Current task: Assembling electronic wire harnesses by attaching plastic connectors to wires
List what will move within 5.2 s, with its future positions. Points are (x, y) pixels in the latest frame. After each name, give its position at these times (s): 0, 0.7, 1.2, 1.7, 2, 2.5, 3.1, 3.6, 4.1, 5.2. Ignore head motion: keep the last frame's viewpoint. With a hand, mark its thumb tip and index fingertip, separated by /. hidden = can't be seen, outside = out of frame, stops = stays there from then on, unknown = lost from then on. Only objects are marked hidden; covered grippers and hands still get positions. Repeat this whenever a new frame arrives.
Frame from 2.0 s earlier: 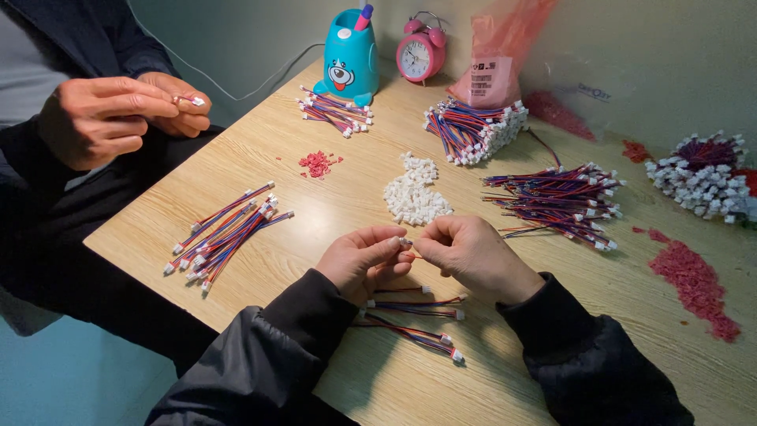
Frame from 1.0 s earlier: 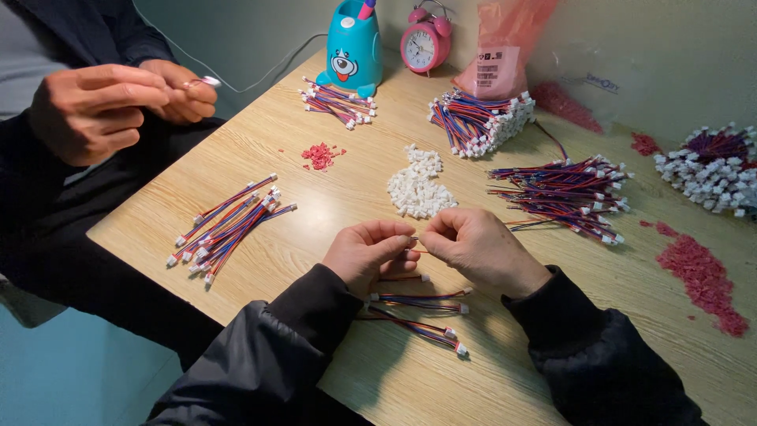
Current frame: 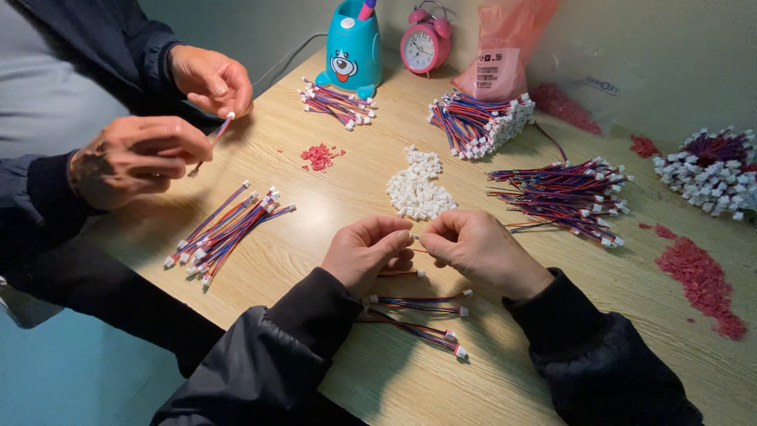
red and blue wire harness: (422, 247) (424, 249) (422, 251) (421, 246) (421, 248) (421, 253) (441, 236) (438, 234) (437, 235) (380, 277)
small white plastic connector: (412, 235) hidden hidden (412, 233) (409, 232) (404, 231) (398, 230) (397, 232) (399, 234) (330, 269)
left hand: (410, 237)/(411, 226) (409, 237)/(411, 227) (408, 239)/(410, 230) (406, 235)/(409, 226) (409, 240)/(410, 228) (410, 241)/(411, 232) (399, 227)/(399, 222) (396, 231)/(393, 214) (399, 234)/(396, 217) (326, 265)/(333, 239)
right hand: (421, 243)/(423, 245) (422, 241)/(424, 248) (419, 245)/(420, 248) (414, 239)/(417, 241) (419, 237)/(420, 246) (420, 238)/(419, 246) (411, 239)/(409, 236) (419, 236)/(421, 237) (416, 238)/(422, 242) (420, 272)/(405, 252)

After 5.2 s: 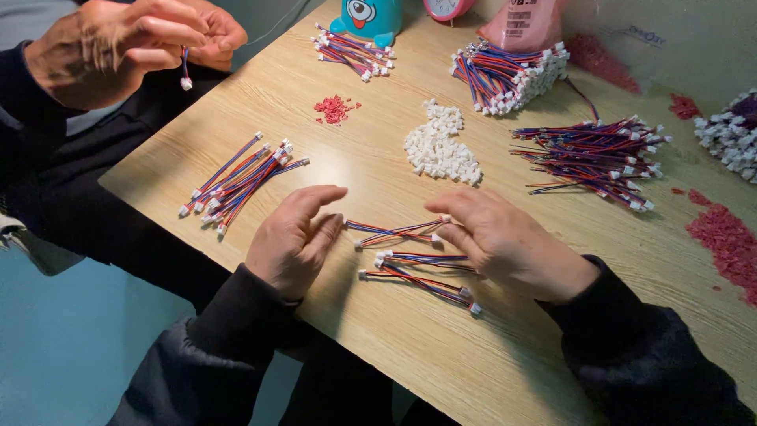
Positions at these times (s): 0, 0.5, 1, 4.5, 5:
red and blue wire harness: (396, 232) (416, 229) hidden hidden hidden
small bunch of finished wire harnesses: (420, 270) (419, 264) (393, 237) hidden hidden
red and blue wire harness: hidden hidden hidden (588, 182) (555, 209)
left hand: (340, 218)/(348, 192) (392, 234)/(386, 195) (388, 288)/(373, 263) (361, 166)/(364, 158) (437, 252)/(452, 247)
right hand: (438, 227)/(423, 208) (431, 282)/(449, 226) (403, 256)/(389, 231) (638, 235)/(626, 229) (576, 213)/(588, 212)

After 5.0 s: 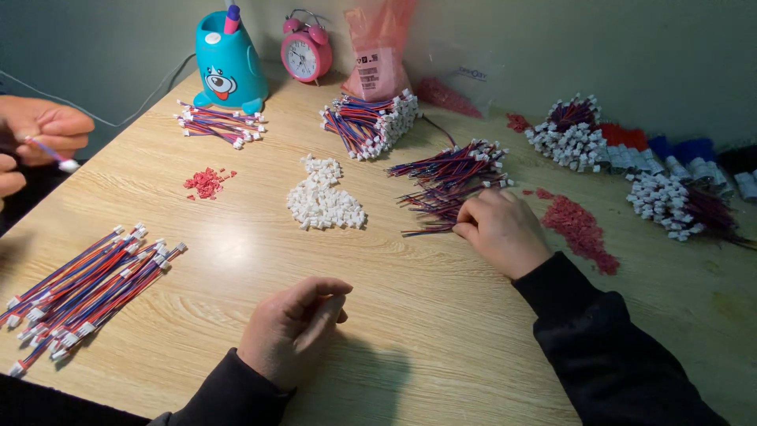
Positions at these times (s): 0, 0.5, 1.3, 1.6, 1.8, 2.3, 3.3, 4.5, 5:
red and blue wire harness: (438, 230) (450, 240) (375, 280) (362, 271) (352, 260) (338, 251) (375, 241) (375, 248) (392, 240)
small white plastic connector: hidden hidden hidden hidden hidden hidden hidden (409, 325) (366, 280)
left hand: (334, 303)/(348, 293) (330, 330)/(344, 318) (359, 290)/(369, 293) (323, 277)/(329, 280) (331, 263)/(336, 263) (329, 255)/(327, 248) (330, 235)/(332, 226) (336, 264)/(335, 250) (420, 320)/(408, 331)
right hand: (457, 228)/(466, 225) (484, 247)/(487, 232) (400, 270)/(396, 274) (404, 260)/(396, 258) (362, 249)/(354, 242) (343, 247)/(342, 252) (375, 239)/(378, 239) (376, 244)/(377, 245) (392, 233)/(395, 241)

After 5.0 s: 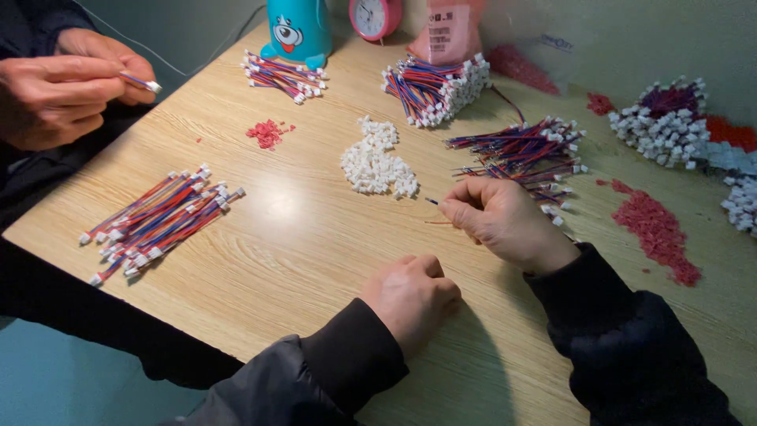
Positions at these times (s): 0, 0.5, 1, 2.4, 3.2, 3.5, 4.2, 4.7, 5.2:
red and blue wire harness: (442, 213) (402, 218) (389, 213) (388, 216) (403, 202) (398, 202) (393, 205) (378, 229) (371, 270)
small white plastic connector: (408, 250) (373, 203) (369, 204) (374, 209) (370, 207) (368, 207) (372, 207) hidden hidden
left hand: (458, 299)/(444, 308) (370, 206)/(374, 195) (363, 205)/(371, 196) (372, 212)/(375, 200) (366, 206)/(369, 197) (365, 205)/(371, 198) (367, 207)/(372, 200) (330, 228)/(334, 216) (334, 249)/(340, 233)
right hand: (442, 206)/(444, 215) (401, 214)/(402, 217) (388, 210)/(390, 212) (387, 208)/(394, 214) (373, 208)/(371, 206) (381, 208)/(390, 209) (379, 209)/(389, 210) (451, 201)/(449, 198) (539, 215)/(540, 210)

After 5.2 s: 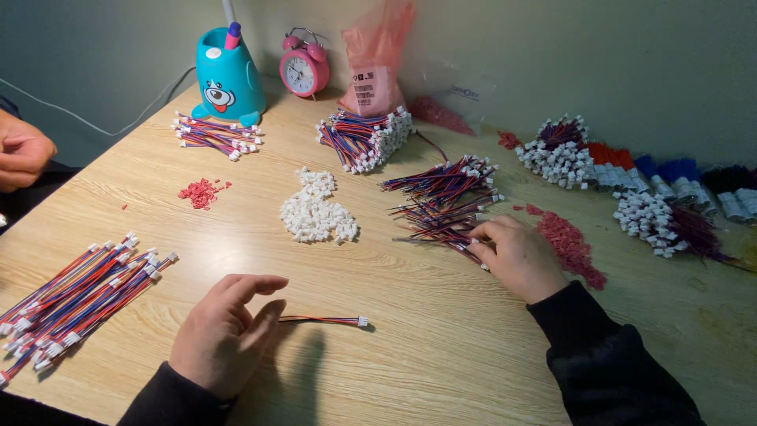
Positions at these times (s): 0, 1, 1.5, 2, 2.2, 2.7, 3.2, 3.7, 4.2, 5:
red and blue wire harness: (440, 243) (386, 278) (345, 271) (326, 256) (326, 260) (323, 260) (319, 258) (319, 268) (319, 271) (373, 248)
left hand: (280, 305)/(286, 287) (377, 283)/(383, 287) (321, 276)/(323, 280) (300, 253)/(306, 247) (315, 264)/(315, 259) (313, 262)/(314, 263) (301, 257)/(301, 260) (306, 265)/(310, 265) (310, 268)/(311, 266) (331, 253)/(328, 246)
right hand: (472, 245)/(473, 240) (406, 286)/(399, 278) (362, 262)/(355, 244) (334, 258)/(337, 266) (329, 259)/(333, 268) (327, 259)/(328, 266) (324, 258)/(319, 250) (325, 270)/(325, 273) (325, 270)/(327, 274) (376, 243)/(378, 245)

